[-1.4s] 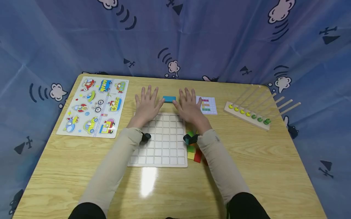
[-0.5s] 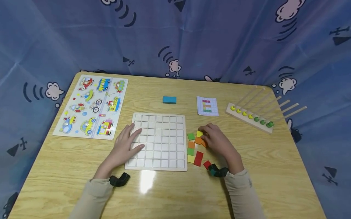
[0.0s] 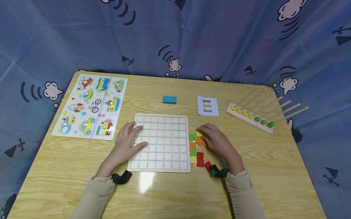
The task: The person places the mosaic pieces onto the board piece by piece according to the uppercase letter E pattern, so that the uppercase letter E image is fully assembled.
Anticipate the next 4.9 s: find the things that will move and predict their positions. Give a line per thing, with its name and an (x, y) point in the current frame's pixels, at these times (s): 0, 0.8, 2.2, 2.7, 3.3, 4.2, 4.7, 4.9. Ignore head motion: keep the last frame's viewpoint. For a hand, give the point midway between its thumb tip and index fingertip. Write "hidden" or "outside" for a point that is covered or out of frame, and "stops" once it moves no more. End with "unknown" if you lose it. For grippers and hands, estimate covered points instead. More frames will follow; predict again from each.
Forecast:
yellow square tile: (199, 134) (162, 126) (154, 126) stops
green square tile: hidden (213, 146) (213, 146) (212, 145) (212, 144) (188, 126) (163, 125) (161, 126)
right hand: (205, 134) (170, 128) (170, 125) (205, 134) (219, 145) (193, 128) (170, 127) (168, 128)

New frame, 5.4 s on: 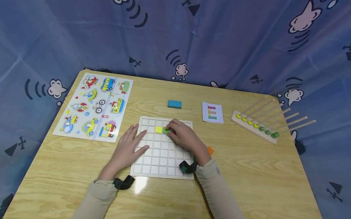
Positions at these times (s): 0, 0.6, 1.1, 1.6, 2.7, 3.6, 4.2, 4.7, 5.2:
orange square tile: (211, 150) (211, 150) (210, 150) (210, 150) (188, 134) (173, 132) stops
right hand: (172, 132) (172, 132) (202, 136) (216, 151) (194, 135) (180, 133) (181, 131) (207, 141) (209, 145)

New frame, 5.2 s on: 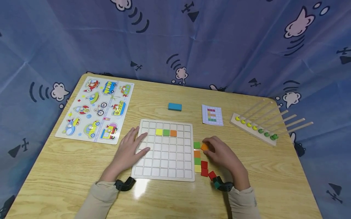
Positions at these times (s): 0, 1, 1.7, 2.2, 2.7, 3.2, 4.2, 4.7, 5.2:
orange square tile: (205, 147) (178, 140) (159, 138) stops
green square tile: (197, 145) (197, 145) (197, 145) (197, 145) (197, 145) (197, 145) (198, 144) (180, 142) (158, 147)
right hand: (209, 147) (184, 141) (166, 140) (165, 140) (171, 138) (203, 145) (204, 144) (186, 144) (164, 148)

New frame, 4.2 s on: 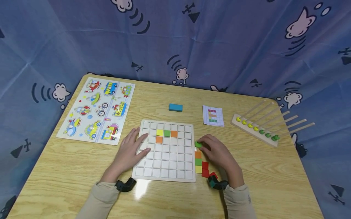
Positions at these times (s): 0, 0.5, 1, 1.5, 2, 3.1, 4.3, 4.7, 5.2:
green square tile: (199, 145) (180, 143) (158, 147) stops
orange square tile: (198, 155) (198, 155) (198, 155) (198, 155) (198, 155) (199, 154) (192, 147) (172, 148) (166, 148)
right hand: (204, 145) (187, 144) (165, 149) (165, 149) (167, 147) (204, 152) (198, 148) (179, 149) (172, 149)

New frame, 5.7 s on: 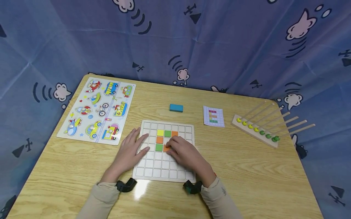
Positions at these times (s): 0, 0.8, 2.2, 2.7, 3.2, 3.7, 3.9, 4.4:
green square tile: (199, 162) (199, 162) (200, 158) (202, 156) (185, 150) (175, 149) stops
right hand: (173, 149) (208, 156) (206, 158) (206, 156) (191, 151) (180, 150) stops

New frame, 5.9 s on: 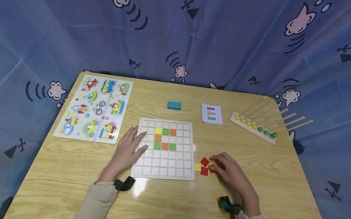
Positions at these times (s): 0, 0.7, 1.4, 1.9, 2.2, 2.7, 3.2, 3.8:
red square tile: (212, 168) (215, 162) (181, 151) (159, 154) stops
right hand: (215, 163) (219, 161) (186, 154) (164, 155) (162, 156) (161, 155) (192, 149) (210, 158)

